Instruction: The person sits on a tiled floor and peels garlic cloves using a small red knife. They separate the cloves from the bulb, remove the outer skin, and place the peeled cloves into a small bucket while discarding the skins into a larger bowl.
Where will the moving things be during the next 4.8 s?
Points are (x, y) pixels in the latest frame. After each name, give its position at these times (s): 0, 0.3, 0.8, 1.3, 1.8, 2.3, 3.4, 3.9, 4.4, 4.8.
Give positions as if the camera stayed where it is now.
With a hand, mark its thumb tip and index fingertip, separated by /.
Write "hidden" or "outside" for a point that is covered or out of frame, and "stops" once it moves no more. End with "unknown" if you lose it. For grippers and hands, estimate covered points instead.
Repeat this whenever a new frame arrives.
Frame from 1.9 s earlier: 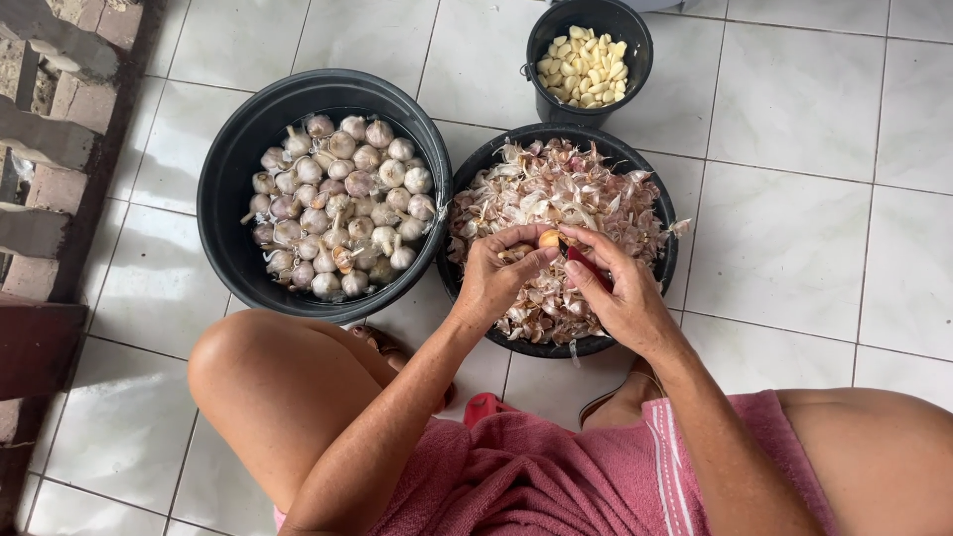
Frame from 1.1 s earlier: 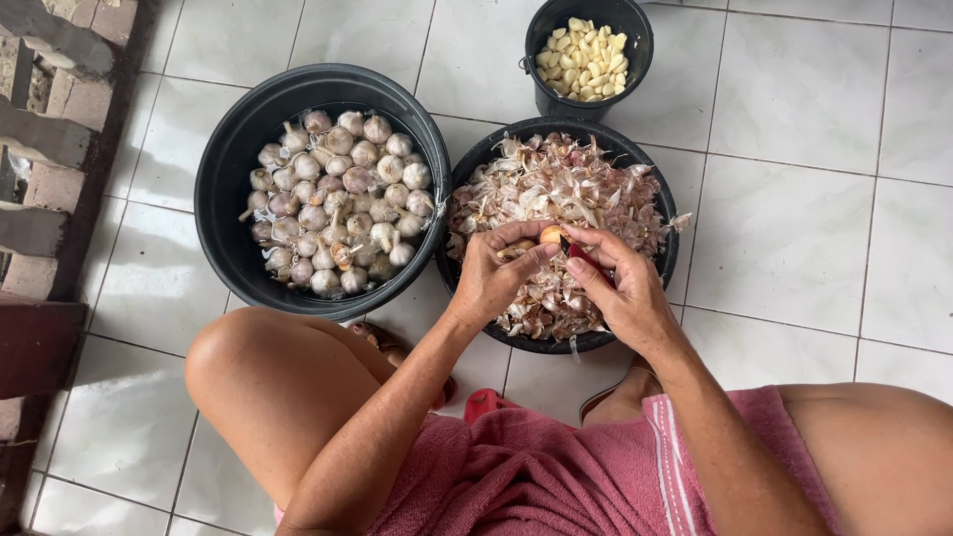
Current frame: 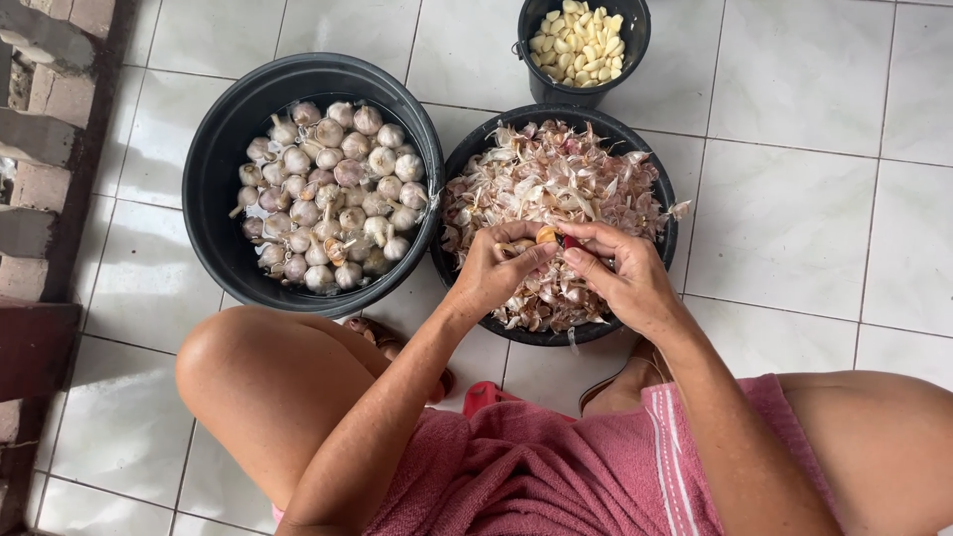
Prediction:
small red knife: (573, 244) (579, 254) (615, 303) (616, 305) (617, 306) (612, 315) (608, 270) (591, 256) (601, 247) (617, 270)
plump garlic clove: (545, 234) (545, 237) (548, 242) (545, 239) (549, 239) (553, 244) (553, 238) (557, 241) (560, 245) (566, 251)
left hand: (555, 247)/(555, 238) (552, 250)/(555, 241) (557, 257)/(559, 247) (555, 255)/(552, 245) (553, 257)/(557, 243) (548, 235)/(553, 233) (546, 239)/(553, 228) (560, 254)/(562, 249) (569, 268)/(561, 240) (563, 256)/(562, 240)
right hand: (565, 243)/(553, 218) (567, 257)/(555, 227) (585, 249)/(560, 235) (572, 251)/(561, 233) (594, 247)/(566, 234) (574, 252)/(558, 231) (583, 232)/(572, 228) (578, 252)/(580, 245) (564, 259)/(563, 245) (582, 256)/(578, 247)

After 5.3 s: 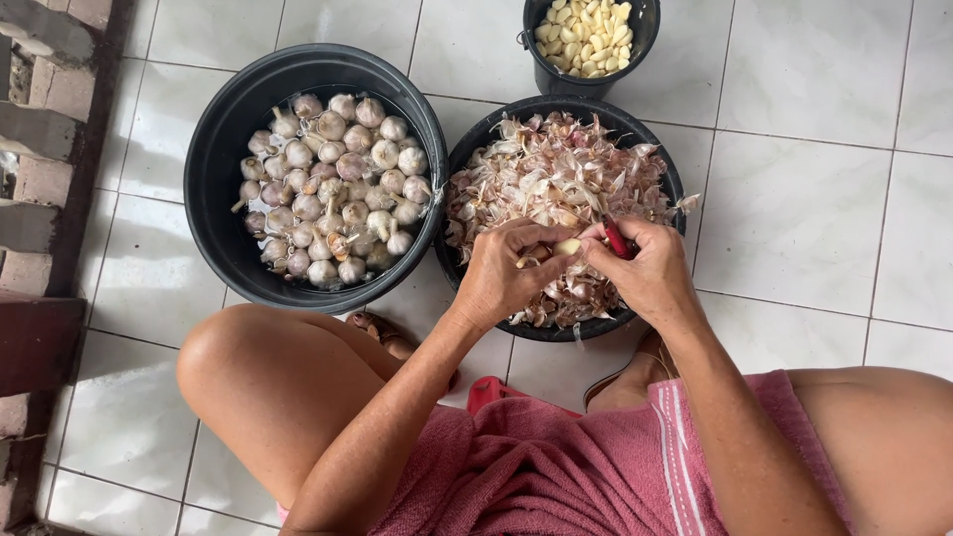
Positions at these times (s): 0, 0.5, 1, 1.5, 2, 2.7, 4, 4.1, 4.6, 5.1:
small red knife: (615, 241) (626, 263) (635, 258) (626, 260) (624, 261) (607, 271) (608, 244) (606, 244) (616, 239) (600, 243)
plump garlic clove: (567, 246) (567, 239) (532, 220) (545, 229) (561, 240) (549, 241) (568, 244) (569, 241) (564, 244) (555, 251)
left hand: (575, 257)/(570, 238) (562, 250)/(568, 214) (532, 219)/(537, 213) (544, 232)/(554, 217) (563, 249)/(564, 235) (579, 257)/(572, 229) (569, 242)/(565, 240) (572, 249)/(565, 239) (562, 251)/(564, 237) (571, 264)/(572, 250)
right hand: (579, 248)/(581, 240) (584, 242)/(586, 240) (605, 239)/(598, 229) (596, 247)/(593, 214) (589, 235)/(591, 233) (577, 239)/(580, 233) (582, 251)/(583, 249) (582, 252)/(583, 248) (599, 249)/(591, 238) (581, 248)/(592, 246)

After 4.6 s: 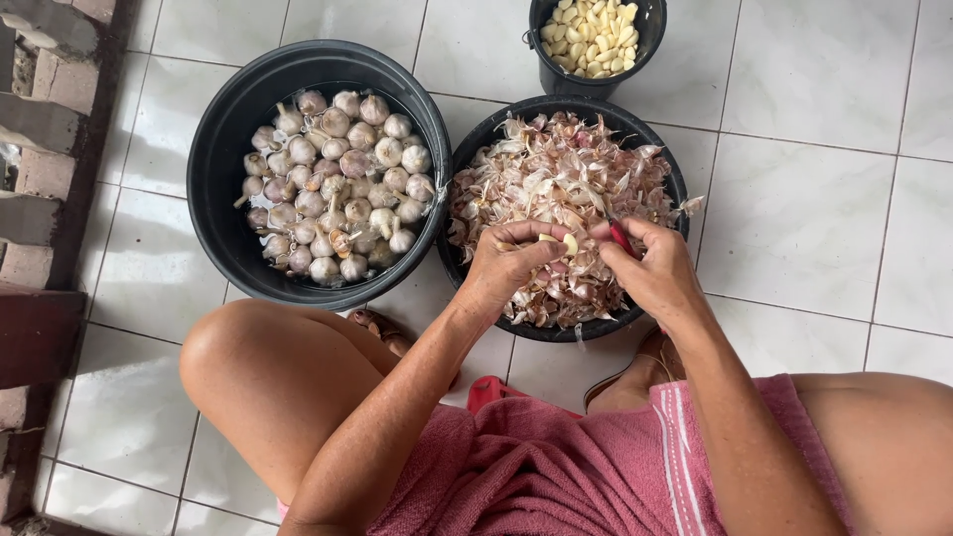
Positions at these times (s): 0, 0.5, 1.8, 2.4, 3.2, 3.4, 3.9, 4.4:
small red knife: (621, 240) (604, 244) (630, 231) (621, 268) (596, 249) (589, 244) (595, 252) (595, 253)
partial garlic bulb: hidden (532, 257) (554, 218) (556, 242) (519, 228) hidden hidden hidden
curved garlic clove: hidden hidden hidden (593, 239) (554, 217) (557, 222) stops
left hand: (567, 251)/(569, 237) (576, 265)/(577, 250) (560, 249)/(558, 198) (586, 266)/(571, 236) (558, 231)/(551, 215) (561, 244)/(557, 226) stops
right hand: (604, 250)/(595, 239) (585, 248)/(596, 247) (585, 228)/(586, 230) (596, 230)/(594, 236) (597, 240)/(586, 207) (580, 252)/(568, 211) stops

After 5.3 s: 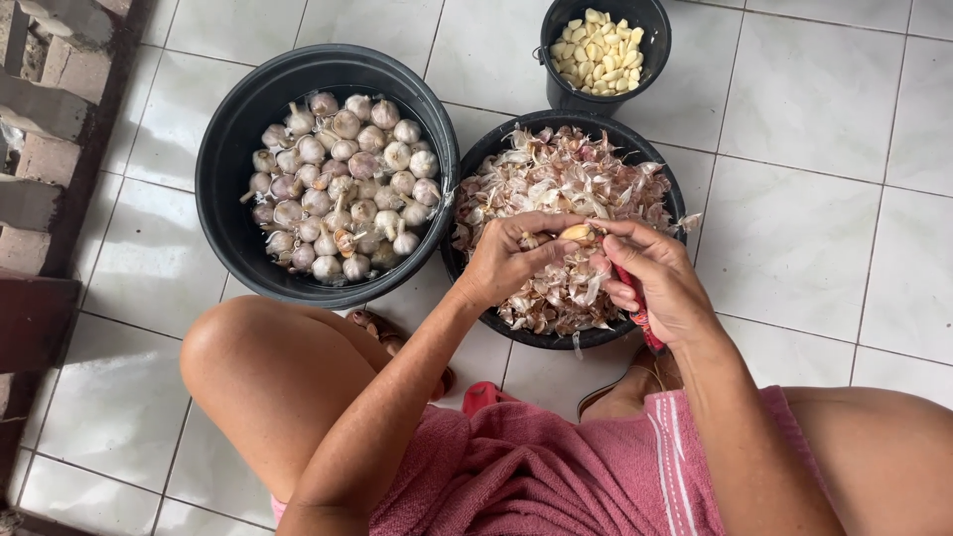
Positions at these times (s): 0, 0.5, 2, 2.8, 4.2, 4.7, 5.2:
small red knife: (633, 298) (630, 296) (627, 255) (627, 274) (623, 256) (631, 247) (635, 276)
curved garlic clove: (575, 232) (589, 215) (583, 244) (588, 234) (574, 247) (586, 253) (590, 244)
left hand: (576, 249)/(584, 222) (576, 255)/(581, 212) (578, 255)/(577, 236) (576, 244)/(575, 231) (581, 257)/(585, 238) (575, 258)/(582, 249) (589, 252)/(593, 240)
right hand: (608, 241)/(591, 224) (621, 235)/(609, 210) (576, 263)/(584, 244) (580, 249)/(586, 232) (591, 251)/(591, 244) (601, 256)/(599, 253) (603, 244)/(604, 242)

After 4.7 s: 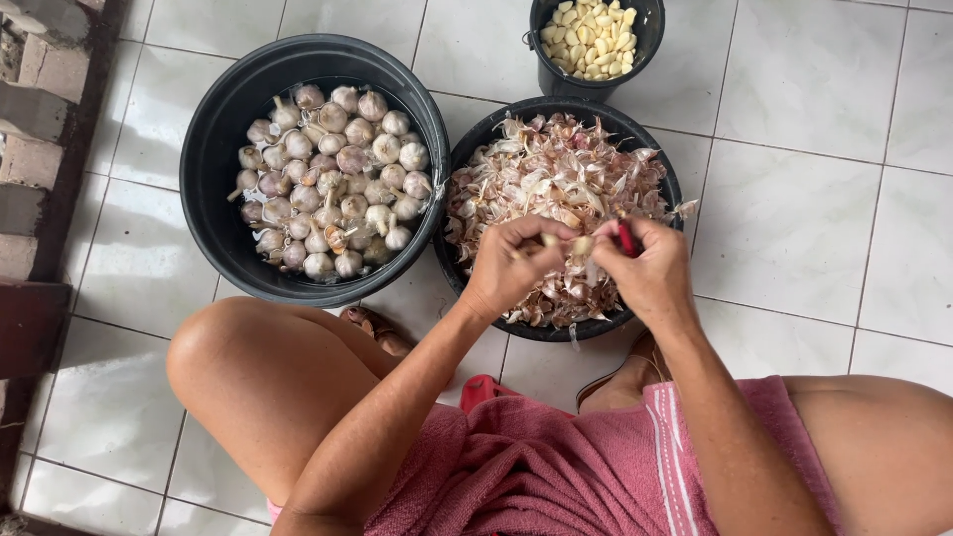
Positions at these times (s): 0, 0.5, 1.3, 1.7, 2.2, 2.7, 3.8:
small red knife: (625, 238) (630, 268) (645, 263) (602, 239) (616, 234) (611, 236) (624, 239)
curved garlic clove: (579, 246) (583, 236) (539, 221) (548, 219) (568, 218) (552, 211) (604, 72)
left hand: (568, 252)/(575, 242) (582, 245)/(586, 232) (540, 216)/(548, 213) (547, 221)/(545, 216) (582, 229)/(575, 216) (559, 219)/(553, 205) (599, 66)/(591, 95)
right hand: (595, 248)/(593, 245) (597, 236)/(598, 234) (616, 232)/(615, 225) (575, 254)/(571, 247) (584, 239)/(590, 241) (580, 235)/(578, 234) (609, 253)/(605, 246)

